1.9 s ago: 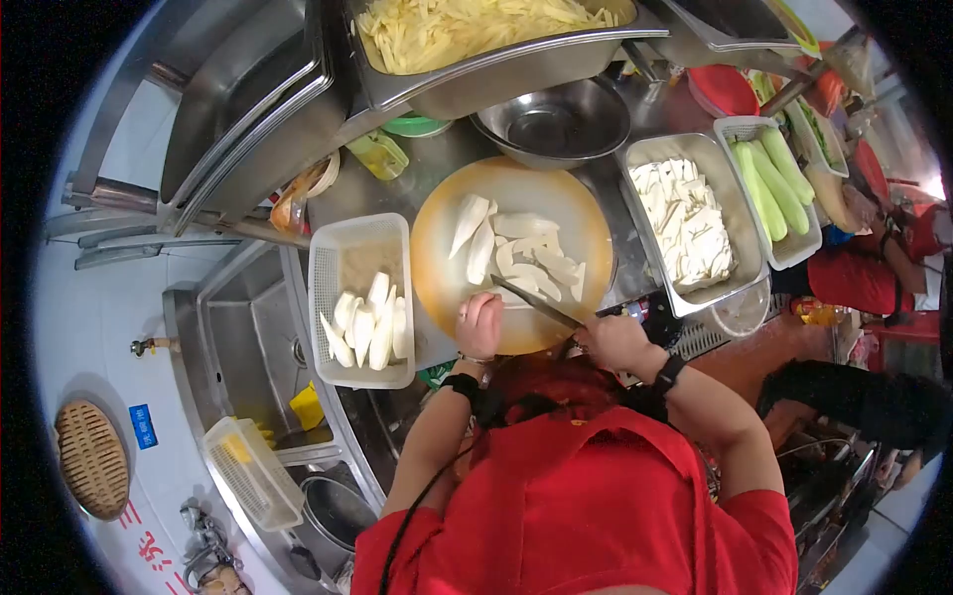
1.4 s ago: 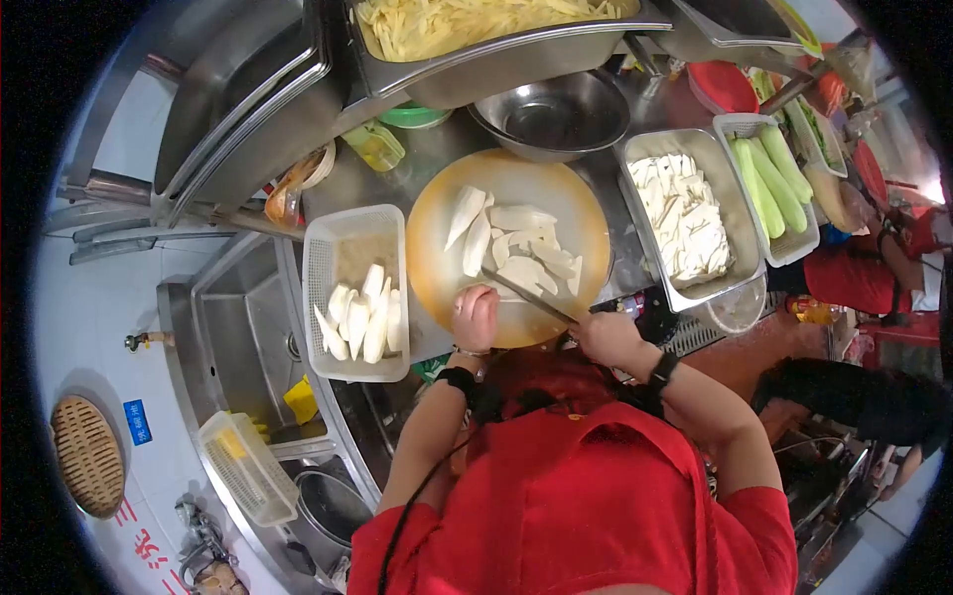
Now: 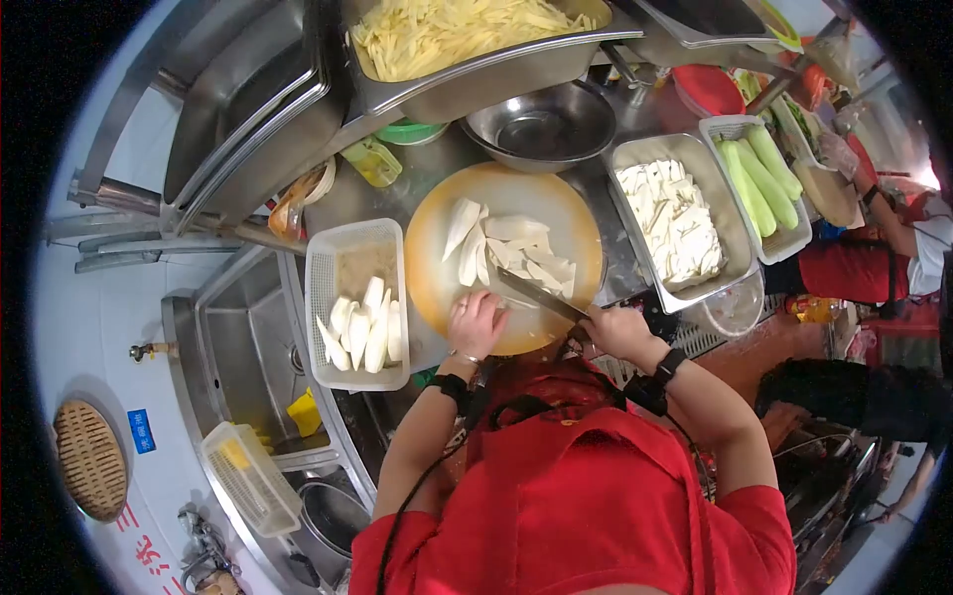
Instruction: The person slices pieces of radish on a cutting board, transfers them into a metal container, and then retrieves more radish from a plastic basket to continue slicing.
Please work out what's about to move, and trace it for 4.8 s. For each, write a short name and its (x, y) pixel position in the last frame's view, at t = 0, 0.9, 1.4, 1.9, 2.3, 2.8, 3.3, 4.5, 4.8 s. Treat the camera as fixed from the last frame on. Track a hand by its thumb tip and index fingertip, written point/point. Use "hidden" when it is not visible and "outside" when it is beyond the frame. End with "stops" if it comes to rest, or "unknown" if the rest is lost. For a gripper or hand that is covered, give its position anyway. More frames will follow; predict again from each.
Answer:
steel cleaver: (546, 299) (546, 302) (543, 303) (535, 306) (535, 303) (530, 302) (532, 301) (569, 307) (564, 311)
right hand: (583, 328)/(595, 321) (586, 336)/(597, 329) (580, 335)/(591, 322) (575, 335)/(584, 325) (578, 329)/(587, 324) (571, 334)/(584, 327) (573, 331)/(582, 322) (608, 342)/(620, 335) (602, 343)/(614, 337)

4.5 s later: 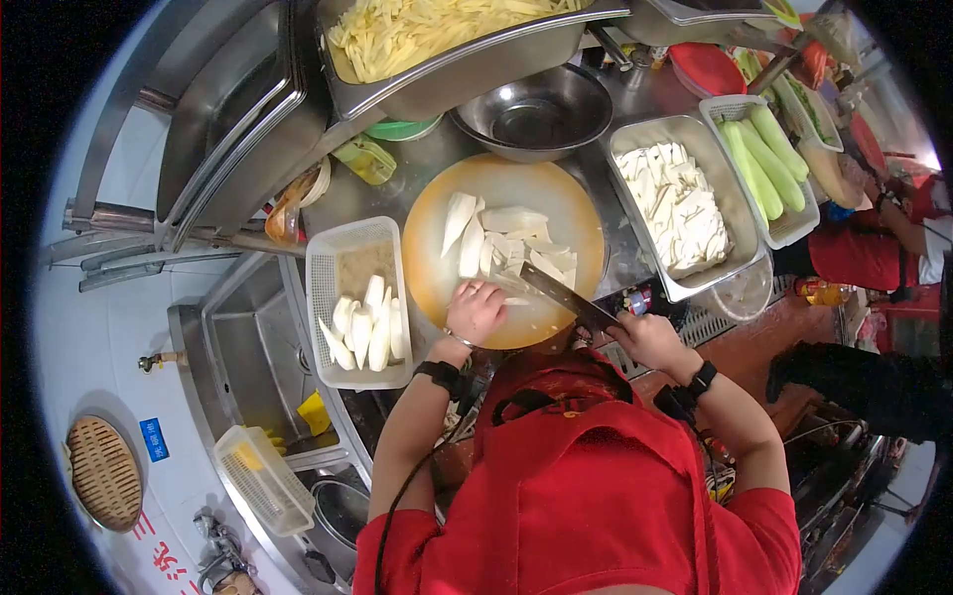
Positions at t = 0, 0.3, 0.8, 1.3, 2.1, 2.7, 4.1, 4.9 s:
steel cleaver: (570, 299) (566, 303) (543, 298) (538, 303) (530, 302) (531, 303) (540, 317) (538, 309)
white radish piece: (503, 300) (494, 280) (512, 299) (514, 303) (514, 303) (514, 303) hidden hidden
small white radish sliver: hidden hidden (462, 304) (462, 304) (462, 304) (462, 304) (467, 305) (509, 304)
left hand: (501, 306)/(504, 294) (492, 300)/(494, 287) (508, 305)/(509, 298) (506, 311)/(508, 302) (507, 310)/(508, 304) (506, 310)/(507, 304) (458, 310)/(457, 298) (499, 311)/(498, 306)
right hand: (612, 334)/(624, 326) (606, 335)/(617, 328) (586, 331)/(595, 321) (581, 334)/(591, 325) (573, 331)/(584, 325) (573, 331)/(585, 324) (587, 337)/(594, 327) (585, 339)/(592, 328)

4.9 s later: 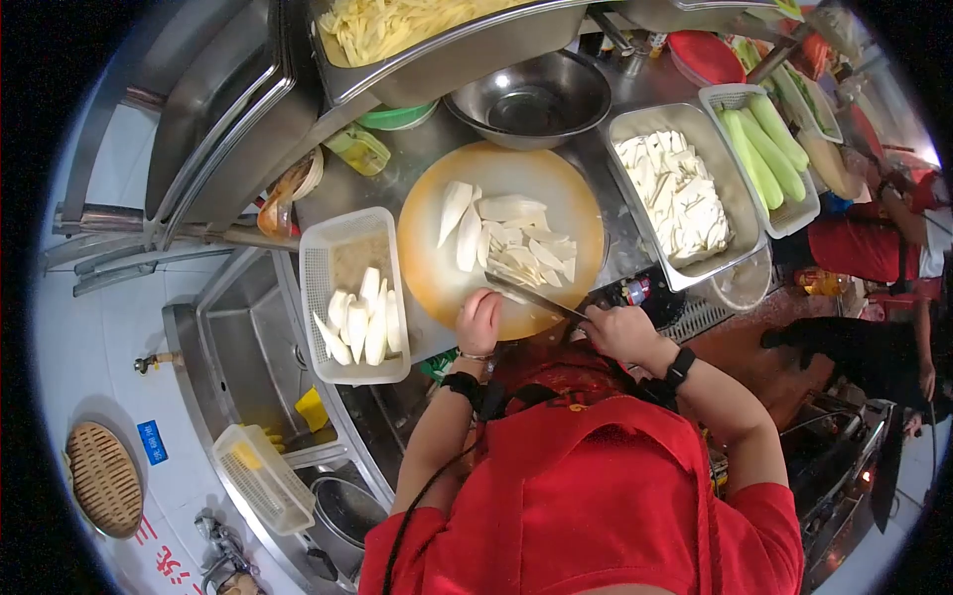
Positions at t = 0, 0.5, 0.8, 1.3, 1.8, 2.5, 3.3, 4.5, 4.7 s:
steel cleaver: (538, 299) (530, 297) (528, 296) (532, 299) (539, 287) (547, 297) (536, 273) (589, 263) (619, 261)
long tapered white radish piece: (468, 239) (468, 239) (468, 239) (468, 239) (468, 239) (465, 231) (477, 295) (443, 263) (443, 263)
bunch of white radish slices: (532, 254) (532, 254) (532, 254) (532, 254) (532, 254) (532, 254) (532, 254) (530, 246) (559, 238)
left hand: (498, 302)/(496, 296) (498, 303)/(497, 296) (498, 302)/(497, 295) (497, 302)/(497, 296) (479, 284)/(474, 278) (484, 219)/(483, 189) (479, 296)/(465, 278) (548, 256)/(526, 236) (574, 247)/(554, 223)
right hand: (586, 329)/(593, 318) (575, 325)/(586, 318) (575, 326)/(586, 321) (578, 328)/(589, 320) (583, 319)/(593, 310) (591, 324)/(598, 313) (579, 306)/(588, 297) (624, 290)/(615, 272) (658, 295)/(653, 274)

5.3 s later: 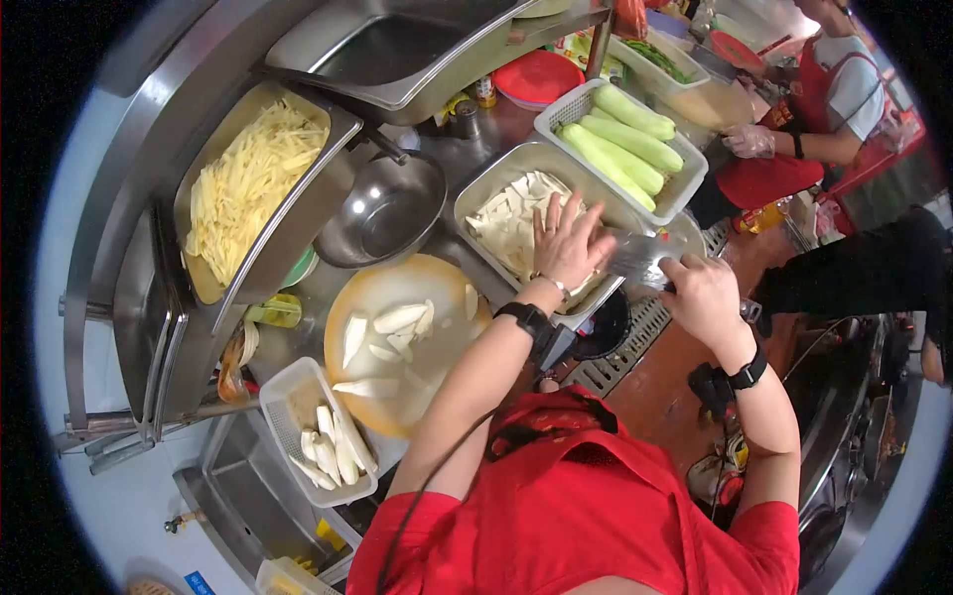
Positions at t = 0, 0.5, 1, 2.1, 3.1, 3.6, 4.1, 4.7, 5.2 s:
steel cleaver: (637, 259) (644, 249) (594, 290) (437, 384) (450, 383) (450, 341) (461, 373) (449, 376) (445, 378)
long tapered white radish piece: (368, 388) (368, 388) (368, 388) (407, 398) (403, 397) (410, 391) (407, 394) stops
left hand: (597, 234)/(579, 199) (467, 304)/(459, 305) (395, 324)/(386, 308) (389, 408)/(386, 395) (404, 380)/(402, 363) (408, 404)/(402, 384) (415, 403)/(412, 391) stops
right hand: (671, 295)/(671, 273) (696, 300)/(702, 273) (629, 318)/(623, 299) (487, 377)/(489, 363) (492, 379)/(492, 369) (498, 365)/(511, 356) (510, 386)/(511, 371) (502, 390)/(500, 374) (494, 392)/(498, 375)

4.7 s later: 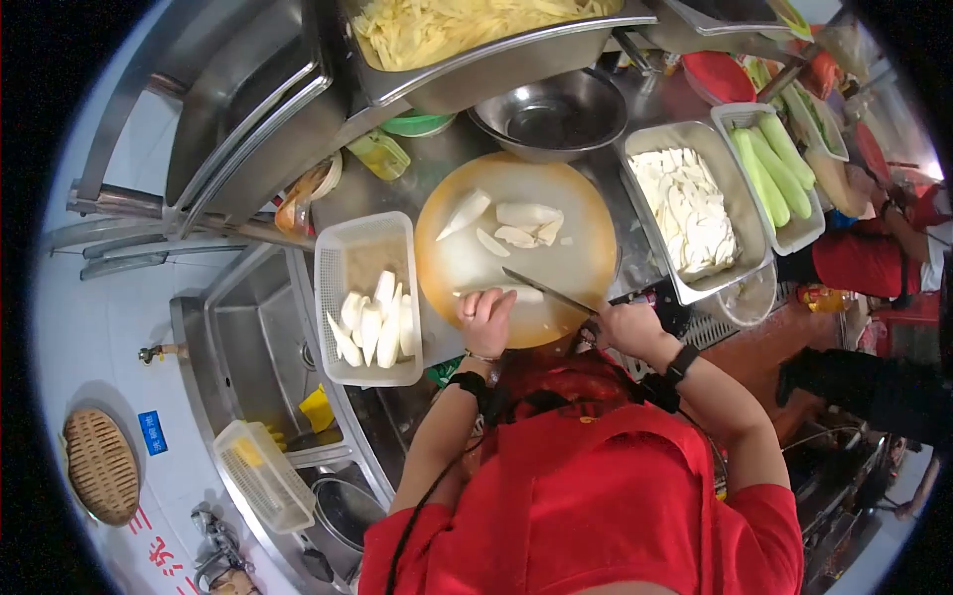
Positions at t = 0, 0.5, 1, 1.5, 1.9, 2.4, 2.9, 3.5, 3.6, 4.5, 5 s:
steel cleaver: (552, 293) (549, 293) (546, 294) (546, 292) (539, 295) (537, 292) (530, 296) (533, 294) (528, 298) stops
left hand: (505, 308)/(513, 295) (505, 306)/(508, 298) (505, 306)/(507, 298) (506, 306)/(508, 299) (506, 307)/(508, 299) (505, 306)/(507, 300) (502, 302)/(501, 295) (490, 308)/(490, 299) stops
right hand: (601, 328)/(605, 312) (593, 327)/(602, 312) (595, 324)/(606, 316) (593, 326)/(603, 323) (586, 324)/(595, 320) (588, 327)/(595, 319) (573, 325)/(587, 317) (582, 328)/(590, 320) (576, 328)/(584, 319) (560, 327)/(574, 316) (573, 326)/(579, 314)

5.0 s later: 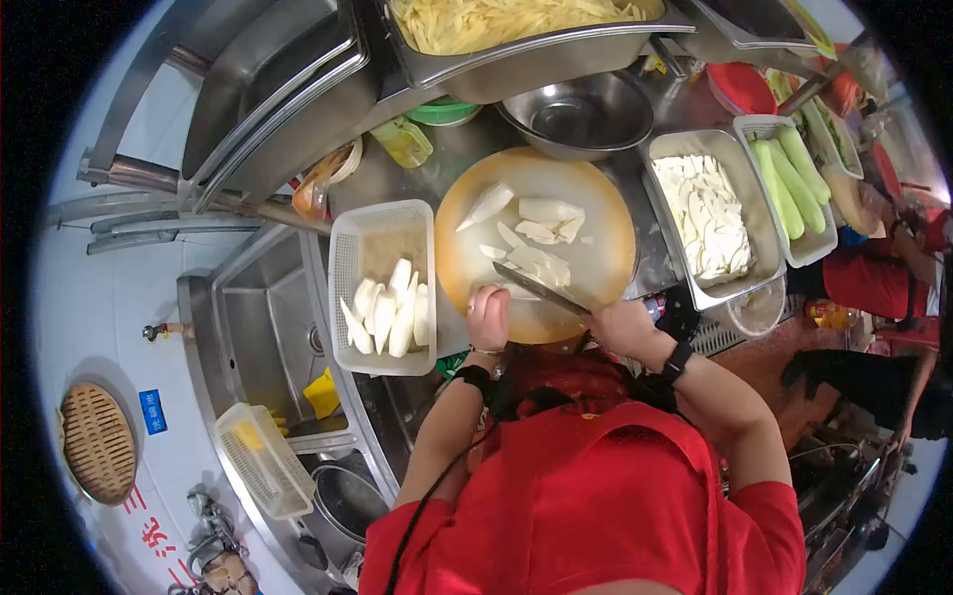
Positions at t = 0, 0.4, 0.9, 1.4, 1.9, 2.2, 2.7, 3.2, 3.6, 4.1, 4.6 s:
steel cleaver: (542, 290) (535, 291) (539, 292) (531, 294) (560, 276) (559, 285) (560, 291) (551, 291) (548, 293) (543, 293) (551, 291)
long tapered white radish piece: (511, 293) (510, 294) (510, 293) (509, 294) (504, 293) (523, 289) stops
right hand: (589, 324)/(596, 313) (579, 325)/(591, 314) (582, 324)/(593, 317) (573, 324)/(588, 316) (598, 314)/(609, 305) (603, 321)/(610, 312) (609, 323)/(614, 318) (601, 324)/(606, 316) stops

